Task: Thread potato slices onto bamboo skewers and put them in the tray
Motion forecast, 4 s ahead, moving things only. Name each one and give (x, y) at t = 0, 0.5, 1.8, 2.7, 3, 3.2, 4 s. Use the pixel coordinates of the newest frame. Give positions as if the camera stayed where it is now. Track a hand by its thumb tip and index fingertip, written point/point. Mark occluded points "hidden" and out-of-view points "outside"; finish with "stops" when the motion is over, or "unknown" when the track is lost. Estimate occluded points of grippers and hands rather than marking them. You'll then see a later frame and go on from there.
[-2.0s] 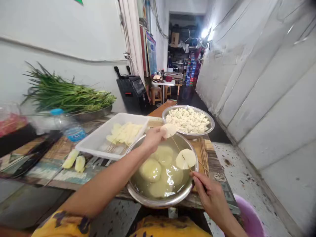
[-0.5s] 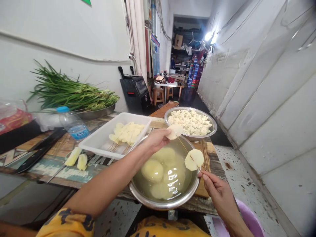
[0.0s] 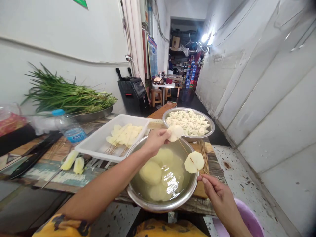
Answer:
bamboo skewer: (194, 164) (192, 165) (193, 162) (201, 155) (197, 156) (202, 158) (192, 163)
thin potato slice: (194, 163) (192, 164) (192, 159) (201, 153) (197, 154) (200, 155) (193, 163)
thin potato slice: (175, 133) (177, 134) (179, 136) (191, 136) (187, 139) (191, 139) (181, 150)
left hand: (173, 132)/(174, 135) (175, 134)/(176, 139) (174, 136)/(175, 142) (168, 166)/(170, 158) (165, 168)/(171, 162) (170, 159)/(173, 158) (168, 130)/(166, 130)
right hand: (202, 180)/(197, 179) (201, 181)/(194, 183) (201, 175)/(195, 177) (209, 172)/(203, 170) (206, 173)/(200, 172) (209, 174)/(203, 172) (204, 180)/(198, 177)

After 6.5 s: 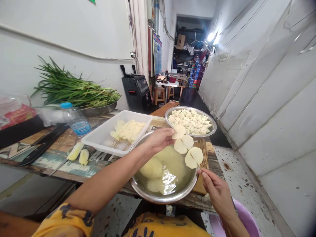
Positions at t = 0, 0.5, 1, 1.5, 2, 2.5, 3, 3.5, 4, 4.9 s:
bamboo skewer: (193, 158) (199, 163) (198, 162) (198, 162) (195, 160) (195, 161) (195, 163) (196, 161) (195, 160) (194, 160)
thin potato slice: (194, 157) (200, 162) (199, 161) (199, 162) (197, 160) (196, 161) (197, 164) (197, 161) (196, 160) (194, 160)
thin potato slice: (178, 132) (171, 124) (175, 126) (176, 127) (176, 128) (177, 129) (177, 132) (178, 131) (178, 132) (180, 134)
right hand: (204, 176)/(199, 171) (210, 181)/(204, 178) (208, 180)/(203, 178) (209, 181)/(203, 178) (207, 177)/(201, 176) (206, 182)/(200, 174) (206, 181)/(199, 176) (205, 178)/(199, 173) (206, 176)/(198, 172) (204, 174)/(198, 176)

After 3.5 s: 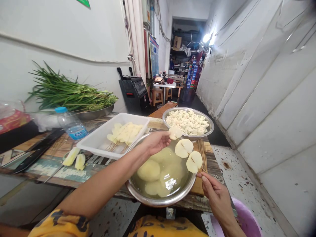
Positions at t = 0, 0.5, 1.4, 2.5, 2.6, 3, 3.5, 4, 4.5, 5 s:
bamboo skewer: (193, 162) (192, 161) (191, 160) hidden hidden (188, 148) (188, 148) (189, 150) (188, 153) (192, 155)
thin potato slice: (195, 162) (193, 160) (191, 160) hidden hidden (190, 147) (189, 146) (190, 148) (191, 153) (196, 157)
thin potato slice: (184, 148) (183, 147) (181, 146) (181, 135) (181, 134) (181, 132) (180, 132) (179, 132) (178, 133) (182, 137)
thin potato slice: (175, 132) (175, 133) (176, 135) hidden hidden (178, 123) (176, 122) (176, 122) (174, 123) (175, 126)
left hand: (170, 134)/(172, 134) (170, 134)/(172, 135) (172, 136)/(173, 136) (182, 138)/(185, 139) (185, 143)/(188, 144) (189, 147)/(189, 149) (189, 148)/(189, 150) (190, 151)/(190, 154) (177, 131)/(180, 134) (182, 139)/(181, 145)

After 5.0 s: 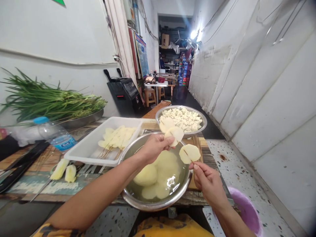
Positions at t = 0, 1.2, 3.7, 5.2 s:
left hand: (175, 138)/(174, 144) (172, 138)/(174, 143) (169, 176)/(173, 163) (168, 136)/(167, 136)
right hand: (195, 165)/(192, 170) (189, 169)/(185, 167) (202, 149)/(203, 147) (186, 167)/(184, 167)

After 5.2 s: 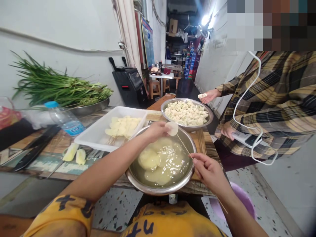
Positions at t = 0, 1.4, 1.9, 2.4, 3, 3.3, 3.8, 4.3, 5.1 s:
thin potato slice: (172, 128) (175, 125) (176, 126) (176, 127) (177, 128) (177, 127) (181, 130) (181, 131) (178, 126)

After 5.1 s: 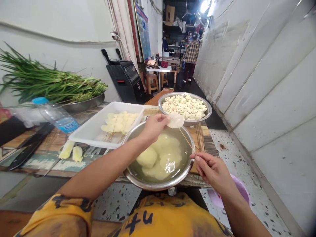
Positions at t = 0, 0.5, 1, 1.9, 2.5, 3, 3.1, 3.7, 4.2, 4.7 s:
bamboo skewer: (190, 145) (194, 135) (189, 143) (182, 143) (183, 141) (184, 141) (184, 141) (186, 142) (187, 140) (185, 139)
thin potato slice: (175, 120) (194, 133) (187, 140) (184, 146) (184, 142) (186, 145) (186, 145) (187, 143) (187, 141) (185, 141)
thin potato slice: hidden hidden (170, 130) (165, 113) (168, 113) (167, 112) stops
left hand: (173, 119)/(171, 121) (177, 158)/(175, 152) (169, 131)/(167, 131) (164, 116)/(163, 116) (168, 116)/(167, 116) (166, 114)/(164, 115) (165, 113)/(164, 115) (164, 115)/(164, 115) (165, 115)/(165, 116) (164, 111)/(163, 113)
right hand: (194, 156)/(189, 156) (201, 148)/(195, 149) (195, 154)/(190, 152) (192, 160)/(187, 158) (192, 158)/(185, 156) (194, 158)/(185, 157) (194, 158)/(185, 157) (195, 155)/(190, 151) (196, 153)/(190, 149) (194, 154)/(188, 151)

